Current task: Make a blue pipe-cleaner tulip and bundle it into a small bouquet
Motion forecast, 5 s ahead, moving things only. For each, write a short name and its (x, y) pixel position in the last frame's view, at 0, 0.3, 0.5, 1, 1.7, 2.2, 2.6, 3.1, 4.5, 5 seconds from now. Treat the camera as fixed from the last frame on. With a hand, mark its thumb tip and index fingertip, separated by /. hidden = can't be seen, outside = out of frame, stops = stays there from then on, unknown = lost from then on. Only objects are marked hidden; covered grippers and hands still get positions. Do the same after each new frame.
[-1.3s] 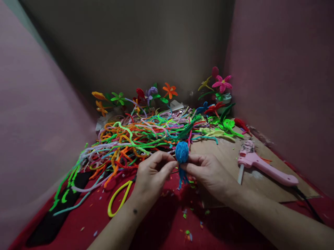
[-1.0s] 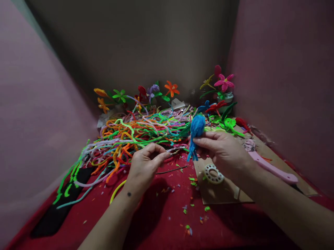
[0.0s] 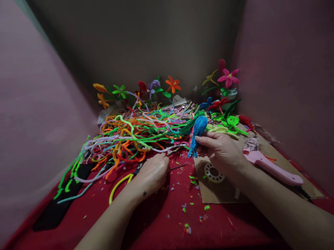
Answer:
blue pipe-cleaner tulip head: (199, 130) (203, 126) (206, 126) (207, 125) (204, 126) (211, 120) (216, 119) (205, 127) (188, 148) (187, 149)
thin dark stem wire: (173, 168) (180, 165) (186, 161) (193, 164) (195, 167) (189, 166) (185, 152) (180, 152) (174, 152) (177, 151)
left hand: (166, 167)/(167, 172) (174, 163)/(171, 170) (184, 165)/(181, 170) (193, 170)/(193, 178) (196, 173)/(189, 184) (186, 159)/(191, 166) (176, 154)/(180, 151) (173, 148)/(177, 149) (175, 152)/(174, 157) (176, 150)/(177, 152)
right hand: (194, 138)/(195, 140) (200, 133)/(199, 132) (202, 132)/(201, 131) (204, 132)/(203, 130) (202, 135)/(206, 136) (210, 126)/(211, 126) (213, 124)/(214, 122) (203, 137)/(198, 135) (187, 162)/(185, 161) (186, 159)/(186, 160)

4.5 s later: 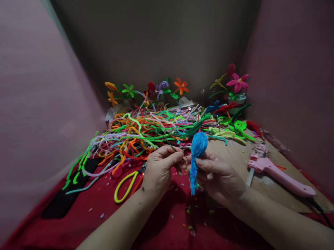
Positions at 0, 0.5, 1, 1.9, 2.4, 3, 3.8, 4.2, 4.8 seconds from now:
blue pipe-cleaner tulip head: (198, 149) (197, 150) (201, 141) (206, 136) (206, 136) (209, 137) (207, 140) (205, 142) (203, 141)
thin dark stem wire: (183, 152) (185, 151) (186, 150) (188, 157) (187, 161) (188, 163) (186, 162) hidden hidden
left hand: (183, 152)/(182, 157) (184, 150)/(185, 153) (184, 154)/(184, 152) (186, 159)/(186, 160) (186, 162)/(188, 165) (189, 166)/(189, 171) (189, 165)/(190, 149) (186, 166)/(193, 155) (188, 166)/(194, 152)
right hand: (196, 162)/(194, 162) (195, 160)/(195, 161) (198, 149)/(193, 146) (202, 147)/(201, 146) (201, 146)/(203, 146) (202, 144)/(203, 144) (201, 147)/(201, 148) (198, 150)/(199, 150) (196, 151)/(195, 149)

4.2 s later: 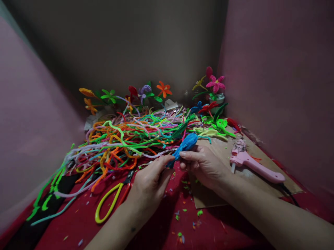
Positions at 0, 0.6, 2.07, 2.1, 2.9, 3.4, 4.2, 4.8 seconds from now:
left hand: (170, 171)/(177, 159) (172, 171)/(178, 157) (174, 170)/(178, 155) (174, 170)/(177, 154) (171, 170)/(172, 149) (170, 167)/(170, 150) (174, 172)/(175, 154) (177, 173)/(177, 154)
right hand: (180, 154)/(182, 153) (178, 155)/(178, 154) (180, 149)/(182, 162) (180, 149)/(183, 162) (183, 149)/(182, 159) (183, 148)/(182, 159) stops

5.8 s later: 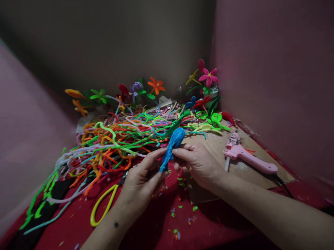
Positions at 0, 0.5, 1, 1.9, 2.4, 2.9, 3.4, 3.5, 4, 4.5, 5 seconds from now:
blue pipe-cleaner tulip head: (176, 140) (178, 140) (178, 137) (180, 135) (182, 140) (182, 140) (184, 142) (184, 142) (184, 143) (170, 136) (172, 140)
left hand: (169, 172)/(168, 151) (169, 173)/(171, 151) (169, 165)/(168, 146) (170, 154)/(176, 146) (172, 160)/(178, 153) (170, 161)/(177, 150) (177, 163)/(178, 152) (178, 163)/(177, 152) (176, 159)/(180, 159) (169, 150)/(168, 159) (168, 153)/(171, 160)
right hand: (172, 151)/(170, 159) (172, 150)/(171, 157) (172, 147)/(171, 154) (176, 145)/(178, 138) (173, 144)/(180, 147) (173, 141)/(178, 143) (176, 137)/(182, 145) (177, 138)/(182, 145) (176, 140)/(182, 147) (175, 145)/(176, 124) (177, 139)/(171, 123)

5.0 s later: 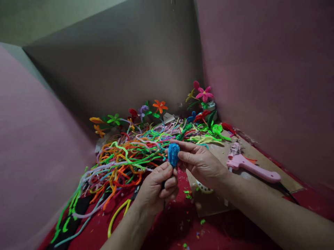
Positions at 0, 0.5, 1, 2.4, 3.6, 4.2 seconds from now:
blue pipe-cleaner tulip head: (173, 155) (175, 158) (174, 161) (174, 164) (173, 159) (160, 155)
left hand: (172, 166)/(175, 173) (174, 169)/(172, 179) (169, 175)/(175, 172) (170, 175)/(174, 176) (170, 171)/(172, 176) (162, 165)/(162, 172)
right hand: (177, 154)/(171, 141) (178, 152)/(171, 145) (174, 163)/(171, 152) (175, 159)/(172, 159) (176, 155)/(173, 149) (198, 179)/(190, 175)

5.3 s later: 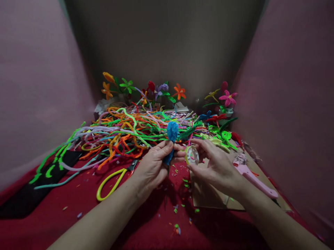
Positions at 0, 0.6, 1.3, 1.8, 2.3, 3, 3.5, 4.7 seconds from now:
blue pipe-cleaner tulip head: (172, 135) (168, 132) (170, 132) (172, 135) (178, 139) (188, 143) (191, 146) (197, 152)
thin dark stem wire: (166, 189) (158, 178) (161, 181) (164, 187) hidden hidden hidden hidden
tape roll with white spoked core: (192, 156) (184, 155) (188, 160) hidden hidden hidden hidden hidden
left hand: (175, 142)/(176, 145) (170, 140)/(171, 142) (171, 142)/(176, 145) (174, 144)/(180, 147) (178, 146)/(178, 154) (187, 153)/(185, 157) (186, 154)/(183, 165) (189, 158)/(184, 165)
right hand: (192, 162)/(189, 142) (187, 162)/(180, 146) (192, 165)/(180, 158) (181, 155)/(181, 161) (188, 152)/(185, 156) (185, 154)/(187, 163) (185, 155)/(180, 161) (187, 161)/(189, 160)

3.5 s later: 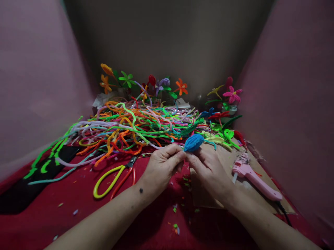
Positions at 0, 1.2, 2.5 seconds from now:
blue pipe-cleaner tulip head: (193, 144) (199, 150) (197, 143)
left hand: (187, 153)/(185, 164) (191, 157)/(185, 164) (184, 160)/(190, 153)
right hand: (186, 153)/(181, 159) (188, 160)/(191, 159) (190, 156)/(187, 151)

